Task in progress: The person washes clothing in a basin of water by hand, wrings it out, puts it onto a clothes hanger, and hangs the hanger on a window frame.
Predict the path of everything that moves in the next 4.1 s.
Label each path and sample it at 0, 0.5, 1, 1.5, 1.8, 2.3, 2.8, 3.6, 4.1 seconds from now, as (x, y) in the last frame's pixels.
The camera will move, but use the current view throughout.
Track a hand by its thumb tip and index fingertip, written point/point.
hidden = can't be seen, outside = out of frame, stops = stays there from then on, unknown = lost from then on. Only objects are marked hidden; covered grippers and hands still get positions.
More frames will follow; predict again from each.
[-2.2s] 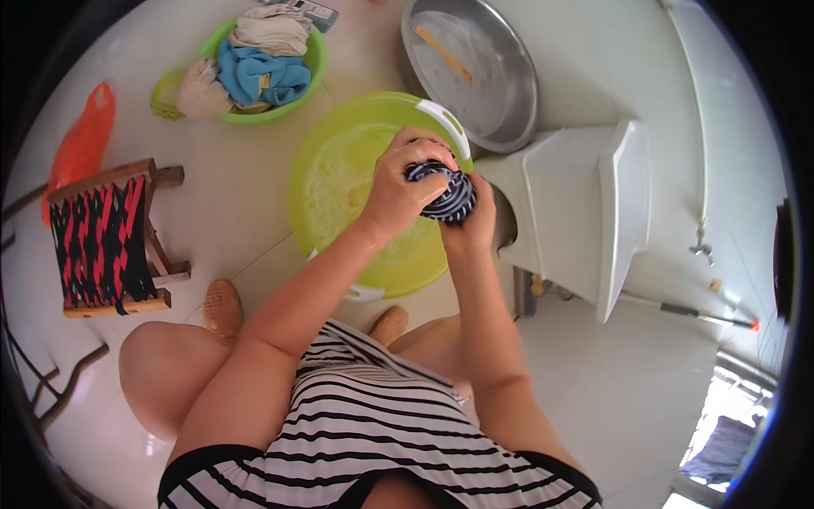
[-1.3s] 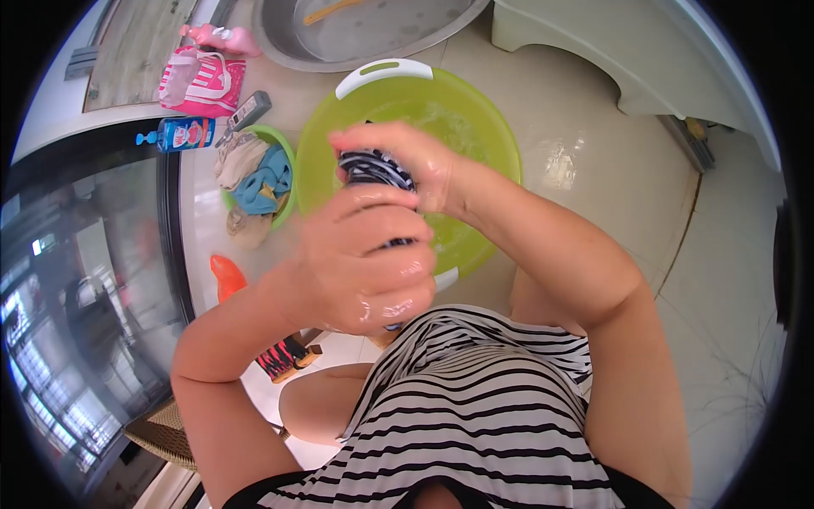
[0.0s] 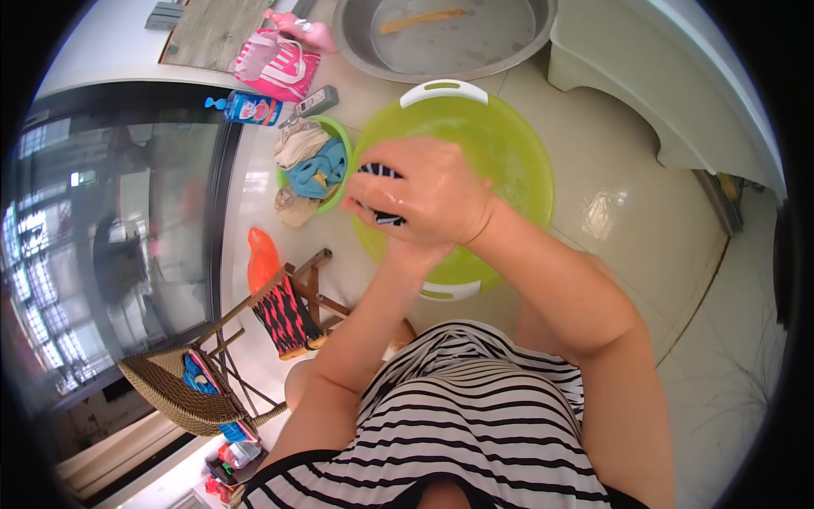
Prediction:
dark striped shorts: (380, 193) (385, 148) (408, 204) (416, 246) (419, 259) (423, 262) (433, 262) (443, 252) (406, 299)
left hand: (408, 174)/(454, 165) (336, 133)/(336, 127) (424, 254)/(419, 232) (453, 308)/(449, 298) (466, 322)/(464, 315) (468, 321)/(462, 311) (455, 317)/(457, 303) (457, 302)/(458, 296) (407, 372)/(405, 363)
right hand: (364, 200)/(363, 188) (428, 87)/(419, 101) (397, 167)/(385, 172) (379, 218)/(384, 228) (380, 245)/(378, 246) (380, 230)/(385, 234) (389, 228)/(406, 241) (403, 207)/(417, 217) (385, 226)/(395, 241)

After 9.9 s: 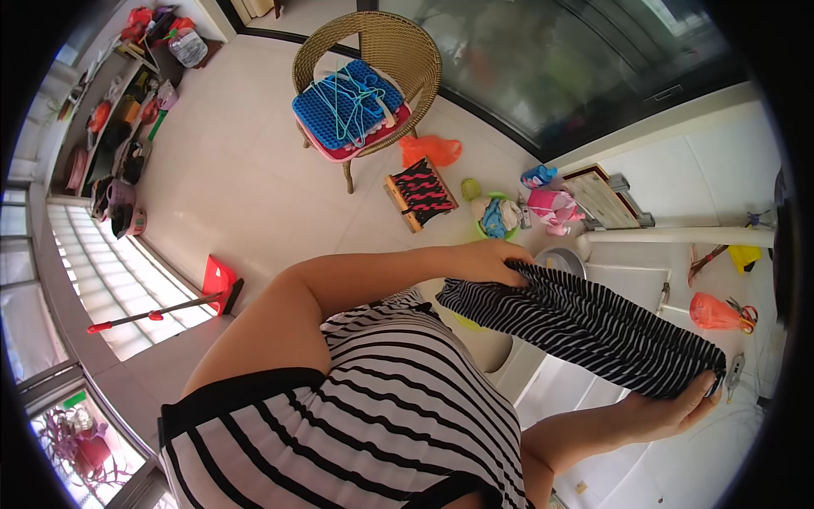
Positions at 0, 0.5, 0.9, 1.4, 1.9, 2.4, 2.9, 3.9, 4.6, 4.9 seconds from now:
dark striped shorts: (591, 328) (490, 266) (475, 250) (460, 209) (272, 177) (240, 158) (225, 169) (199, 119) (160, 124) (211, 157)
green clothes hanger: (346, 107) (346, 107) (346, 107) (346, 107) (346, 107) (346, 107) (343, 106) (321, 72) (283, 105) (372, 135)
left hand: (516, 292)/(535, 269) (388, 228)/(389, 207) (357, 211)/(355, 188) (277, 101)/(271, 82) (171, 147)/(182, 125) (172, 154)/(182, 162) (155, 160)/(153, 175) (161, 114)/(170, 114) (154, 92)/(150, 76) (228, 73)/(220, 46)
right hand: (709, 377)/(713, 369) (616, 301)/(628, 282) (615, 264)/(620, 251) (630, 206)/(634, 193) (399, 203)/(409, 176) (323, 144)/(323, 141) (343, 122)/(349, 131) (385, 74)/(381, 59) (358, 178)/(359, 166) (492, 270)/(475, 235)

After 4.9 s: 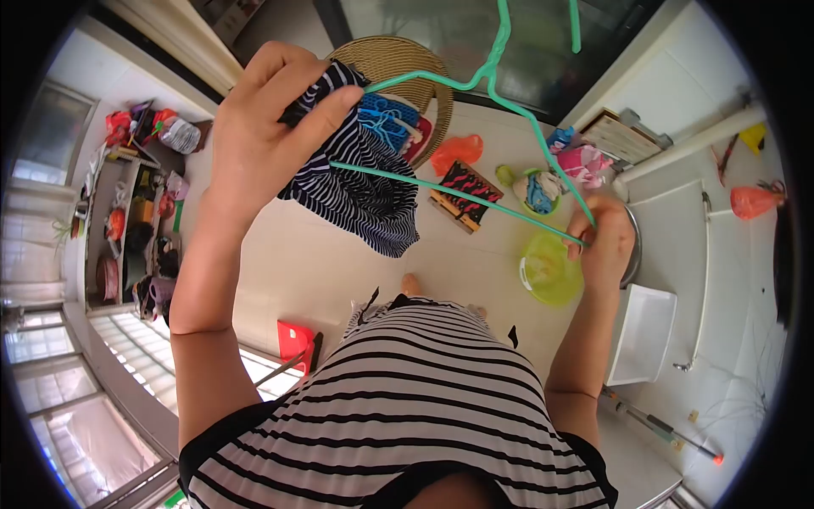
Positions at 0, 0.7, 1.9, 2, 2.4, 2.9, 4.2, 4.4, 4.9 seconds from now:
dark striped shorts: (354, 178) (635, 256) (713, 305) (710, 348) (716, 397) (716, 458) hidden hidden hidden
green clothes hanger: (464, 134) (649, 197) (743, 308) (739, 335) (744, 400) hidden hidden hidden hidden
left hand: (355, 90)/(327, 68) (659, 143)/(642, 124) (737, 207)/(740, 213) (730, 229)/(737, 235) (761, 332)/(765, 331) unknown
right hand: (599, 208)/(574, 187) (656, 315)/(663, 309) (718, 364)/(727, 363) (713, 383)/(723, 381) (705, 454)/(716, 452) unknown

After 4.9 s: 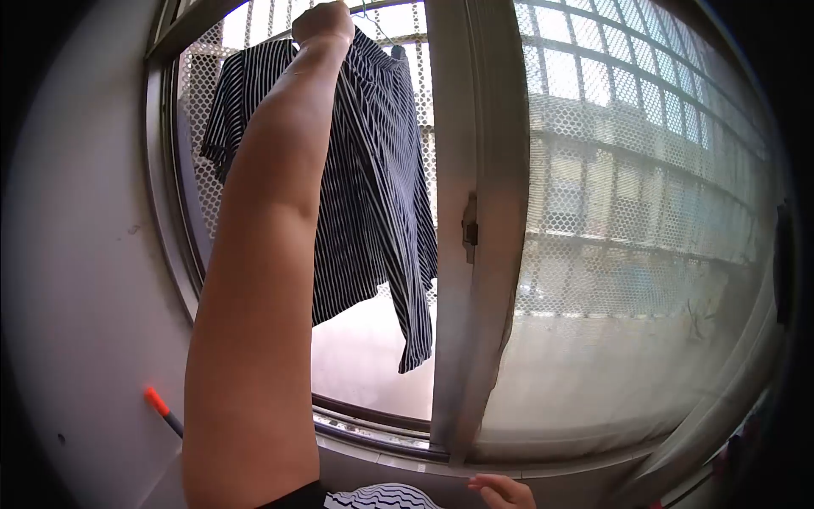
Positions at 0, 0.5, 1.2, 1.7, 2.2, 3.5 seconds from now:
dark striped shorts: (382, 191) (370, 206) (445, 243) stops
green clothes hanger: (371, 32) (373, 52) hidden hidden hidden hidden
sliding window screen: (623, 248) (623, 248) (623, 248) (623, 248) (628, 302) (687, 295)
left hand: (321, 19)/(318, 22) (343, 26)/(340, 24) (508, 352)/(464, 286) (440, 322)/(417, 281) (432, 318)/(422, 286) (502, 351)/(439, 312)
right hand: (490, 493)/(484, 480) (519, 487)/(515, 479) (490, 473)/(479, 464) (521, 493)/(510, 486) (475, 485)/(468, 478) (585, 456)/(590, 456)

